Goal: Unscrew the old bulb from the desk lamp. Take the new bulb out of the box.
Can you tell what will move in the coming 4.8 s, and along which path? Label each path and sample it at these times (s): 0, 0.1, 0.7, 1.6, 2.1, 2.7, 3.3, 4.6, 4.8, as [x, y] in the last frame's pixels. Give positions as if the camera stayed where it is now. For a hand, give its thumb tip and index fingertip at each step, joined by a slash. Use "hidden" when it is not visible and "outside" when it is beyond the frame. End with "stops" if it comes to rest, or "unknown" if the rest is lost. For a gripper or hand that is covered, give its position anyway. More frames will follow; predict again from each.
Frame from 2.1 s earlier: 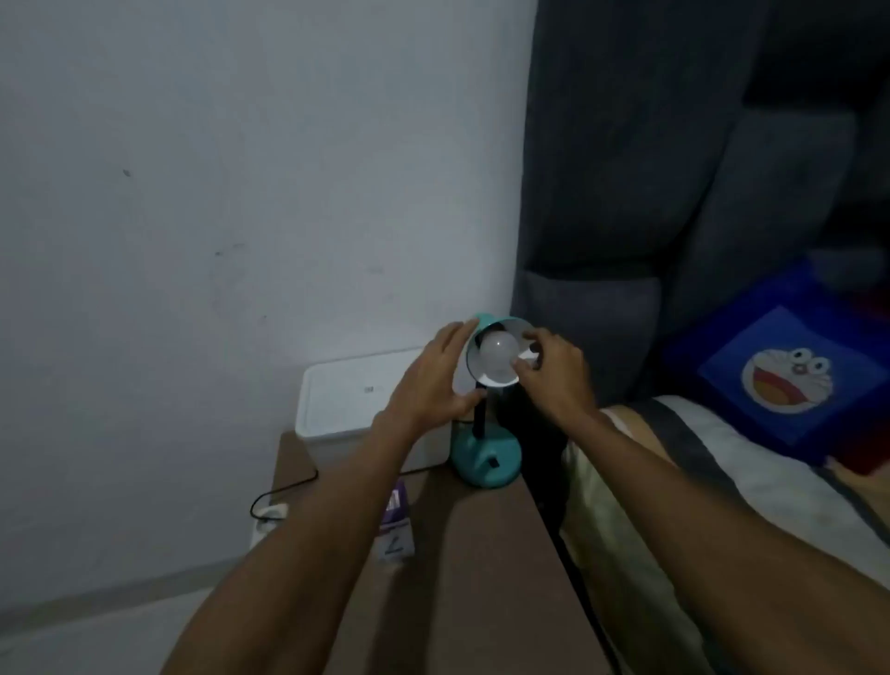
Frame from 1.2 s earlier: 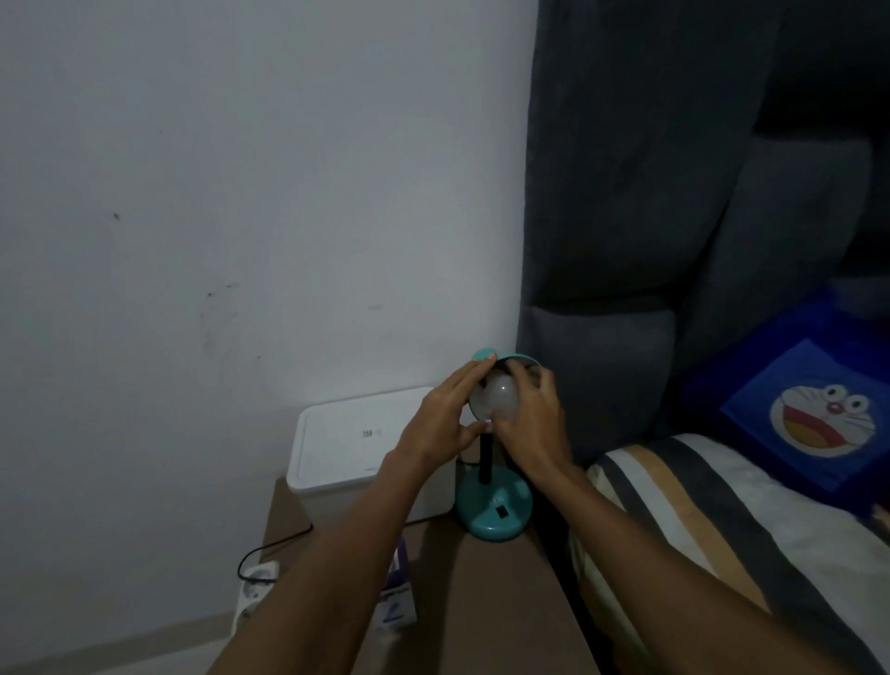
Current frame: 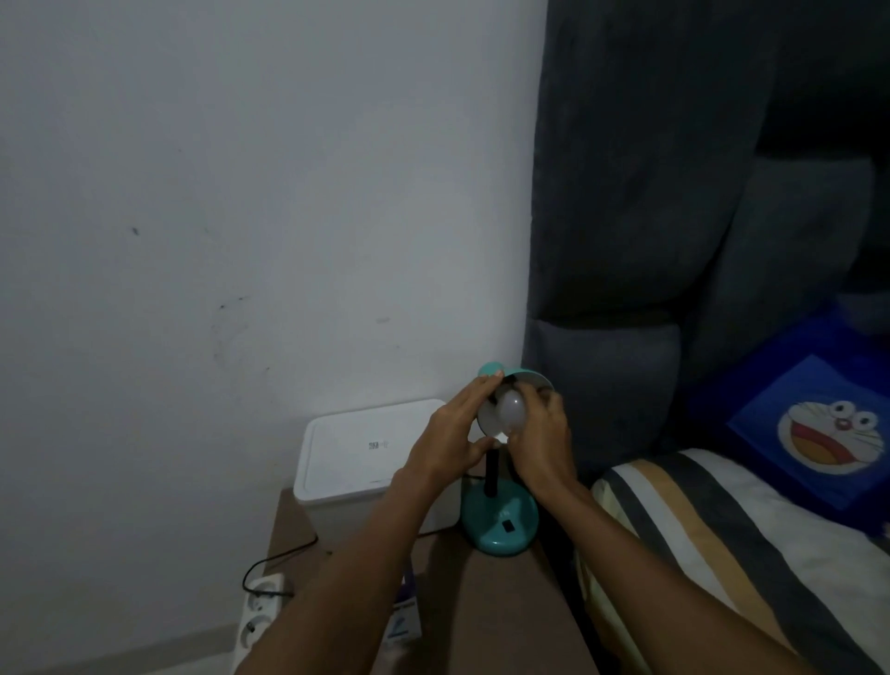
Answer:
white light bulb: [510, 408] [509, 408] [512, 405] [516, 402] [517, 403] [515, 401] [527, 409] [459, 587] [452, 584]
left hand: [501, 442]/[496, 373] [500, 442]/[495, 373] [496, 441]/[491, 374] [498, 436]/[500, 366] [497, 438]/[501, 364] [494, 438]/[497, 366] [491, 446]/[500, 362] [402, 628]/[380, 554] [404, 629]/[378, 553]
right hand: [507, 422]/[513, 385] [507, 418]/[507, 382] [509, 417]/[515, 382] [504, 416]/[525, 380] [506, 416]/[523, 378] [501, 415]/[520, 377] [523, 426]/[529, 386] [453, 602]/[468, 565] [446, 583]/[460, 542]

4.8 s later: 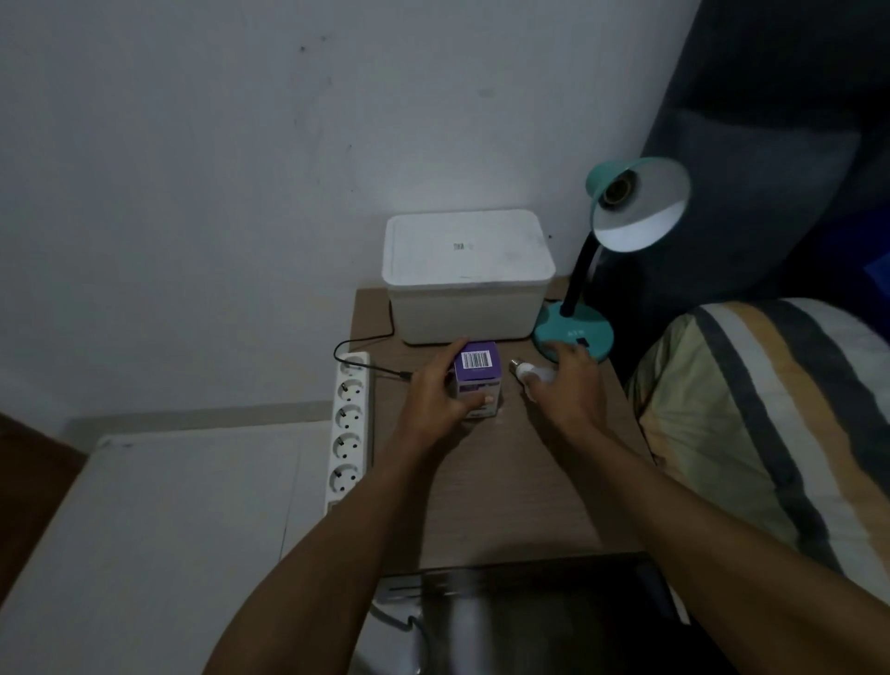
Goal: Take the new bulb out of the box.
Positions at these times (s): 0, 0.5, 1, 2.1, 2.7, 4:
white light bulb: hidden hidden hidden [482, 363] [475, 324] [522, 399]
left hand: [485, 403]/[463, 342] [484, 404]/[462, 340] [483, 402]/[462, 336] [483, 399]/[460, 329] [486, 398]/[464, 333] [482, 369]/[465, 338]
right hand: [527, 373]/[543, 342] [487, 375]/[476, 357] [486, 369]/[476, 355] [477, 364]/[485, 355] [483, 291]/[486, 288] [487, 363]/[489, 351]

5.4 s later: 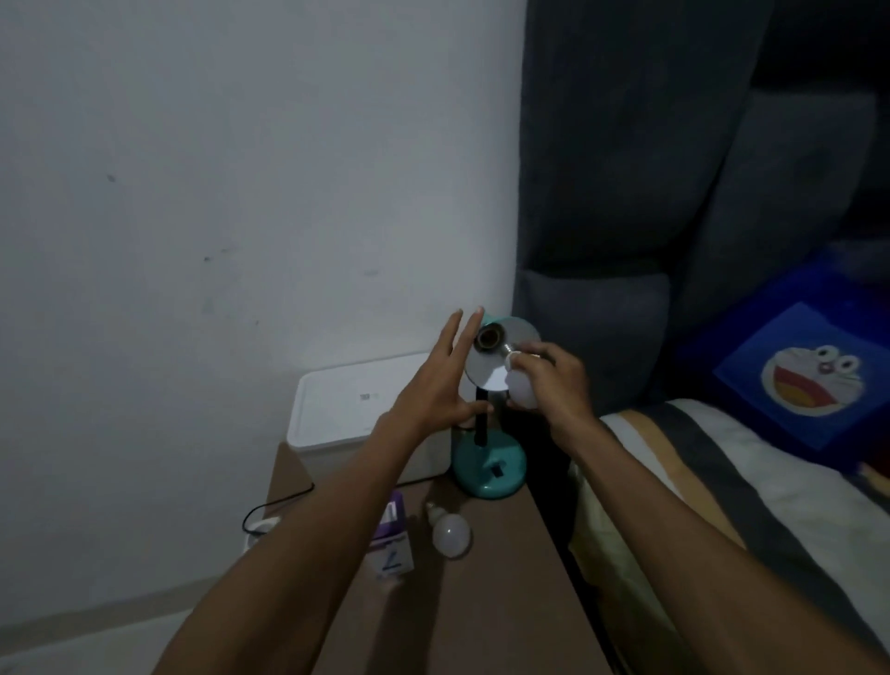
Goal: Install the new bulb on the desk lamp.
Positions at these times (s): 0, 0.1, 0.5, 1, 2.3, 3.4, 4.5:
white light bulb: [521, 381] [517, 377] [507, 360] [506, 356] stops
left hand: [495, 408]/[477, 310] [500, 404]/[481, 305] [500, 390]/[491, 315] stops
right hand: [510, 354]/[510, 347] [513, 343]/[506, 344] [490, 372]/[511, 342] [492, 361]/[513, 333] [493, 366]/[510, 332] [501, 351]/[521, 344] [505, 341]/[521, 339]

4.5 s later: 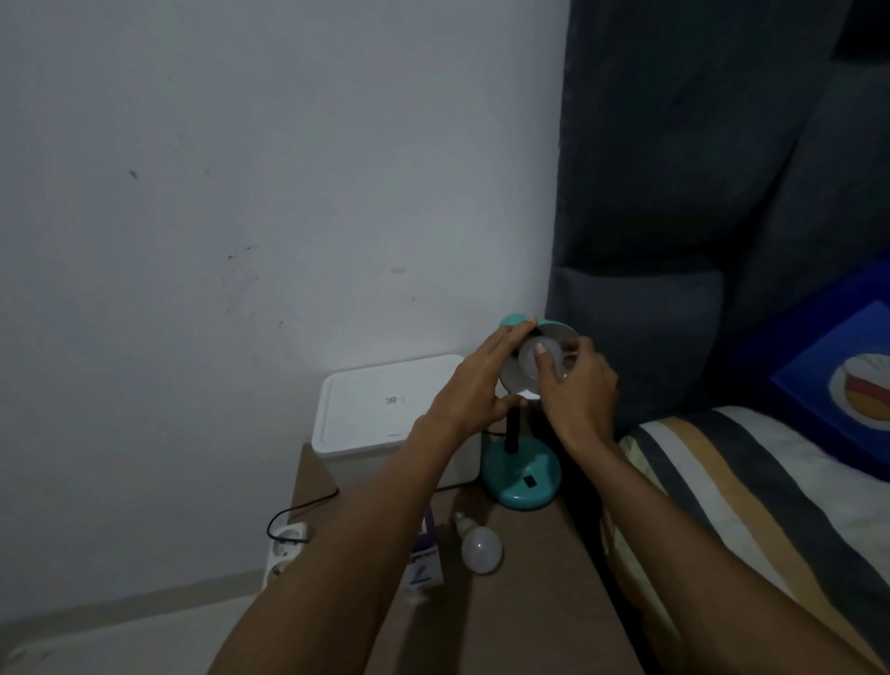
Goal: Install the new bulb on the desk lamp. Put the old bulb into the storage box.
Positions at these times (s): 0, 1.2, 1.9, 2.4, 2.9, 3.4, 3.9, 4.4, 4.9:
white storage box lid: [392, 401] [392, 401] [392, 401] [392, 401] [392, 401] [399, 399] [397, 396] [375, 391] [407, 518]
left hand: [532, 399]/[526, 322] [528, 399]/[526, 321] [529, 396]/[523, 320] [526, 397]/[522, 322] [473, 390]/[432, 324] [387, 435]/[336, 386] [378, 449]/[344, 388] [354, 453]/[312, 376] [383, 645]/[319, 514]
right hand: [544, 346]/[560, 344] [528, 356]/[551, 344] [535, 343]/[560, 346] [530, 353]/[552, 358] [459, 338]/[478, 320] [408, 434]/[458, 390] [410, 439]/[451, 385] [389, 435]/[442, 379] [446, 606]/[503, 504]

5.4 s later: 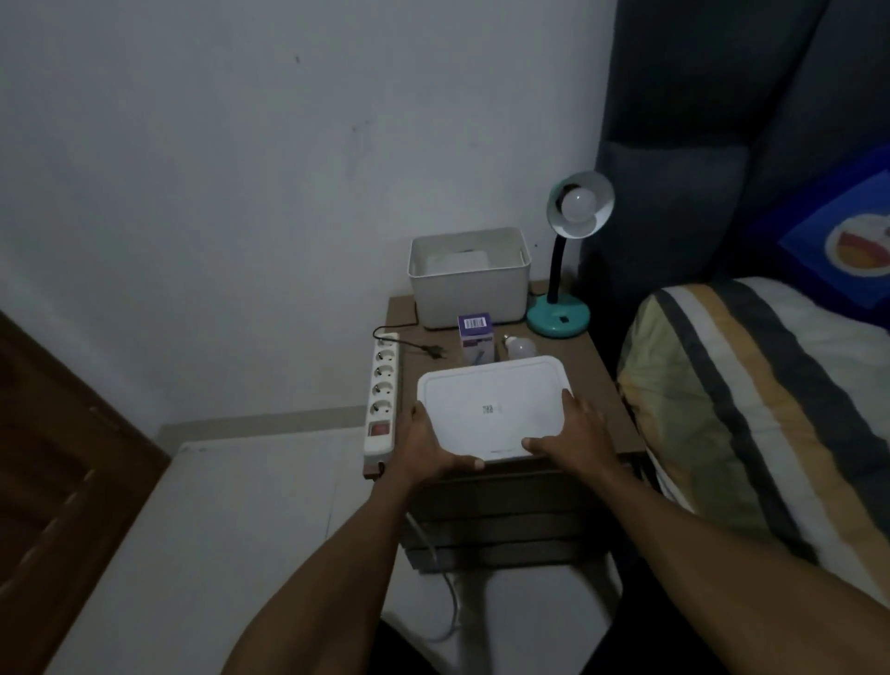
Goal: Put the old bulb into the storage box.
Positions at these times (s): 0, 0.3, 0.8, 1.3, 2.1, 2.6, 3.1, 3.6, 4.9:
white light bulb: [520, 348] [520, 348] [520, 348] [516, 342] [499, 259] [469, 266] [470, 267] hidden hidden
white storage box lid: [494, 408] [492, 423] [493, 426] [493, 426] [493, 426] [493, 426] [493, 426] [493, 426] [480, 323]
left hand: [487, 465]/[428, 404] [484, 476]/[425, 421] [466, 376]/[423, 362] [444, 277]/[398, 259] [455, 262]/[420, 243] [454, 258]/[420, 242] [447, 260]/[406, 246] [445, 365]/[422, 356] [456, 334]/[417, 319]
right hand: [520, 443]/[560, 398] [519, 451]/[560, 406] [520, 386]/[543, 366] [505, 346]/[519, 329] [502, 271]/[507, 247] [469, 267]/[467, 252] [480, 253]/[480, 240] [531, 351]/[527, 341] [538, 324]/[547, 302]

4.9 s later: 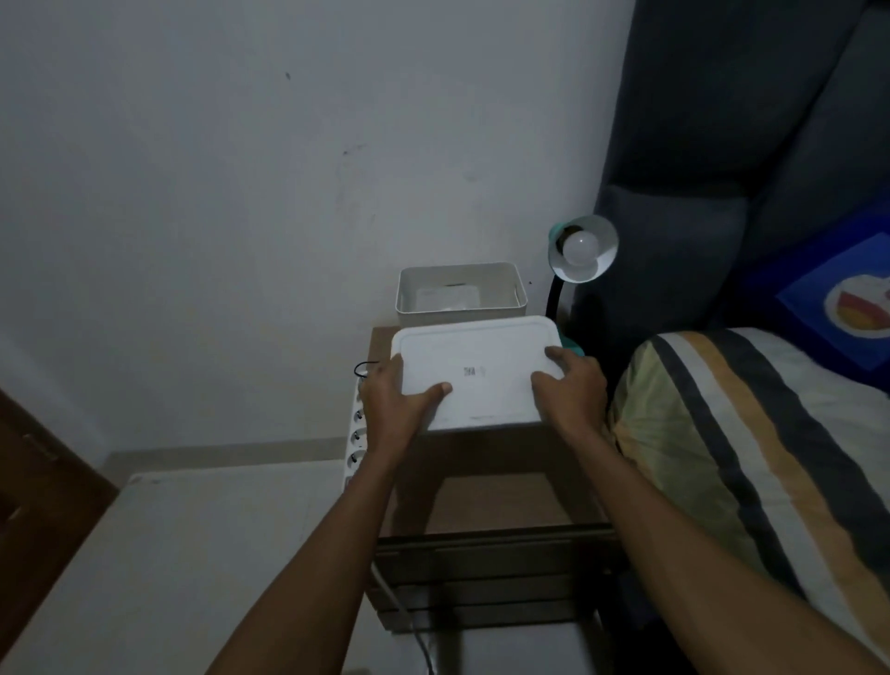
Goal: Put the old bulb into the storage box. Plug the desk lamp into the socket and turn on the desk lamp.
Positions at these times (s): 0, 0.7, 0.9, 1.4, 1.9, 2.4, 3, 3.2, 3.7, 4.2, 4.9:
white storage box lid: [476, 372] [458, 284] stops
black plug with cord: [421, 391] [421, 391] [421, 391] [421, 391] [421, 391] [409, 387] [378, 377] [372, 383] [364, 394] stops
left hand: [450, 385]/[407, 364] [443, 288]/[412, 286] [446, 284]/[416, 278] [440, 287]/[417, 289] [379, 364]/[361, 355] [387, 417]/[358, 387] [383, 411]/[367, 387] [381, 408]/[366, 384] [379, 409]/[367, 382] [384, 407]/[366, 381] [507, 454]/[501, 447]
right hand: [539, 377]/[549, 352] [504, 287]/[515, 273] [500, 280]/[512, 273] [501, 282]/[508, 272] [400, 319]/[389, 317] [408, 395]/[405, 384] [372, 382]/[369, 372] [364, 384]/[365, 377] [363, 397]/[361, 395] [363, 384]/[363, 382] [549, 450]/[544, 447]

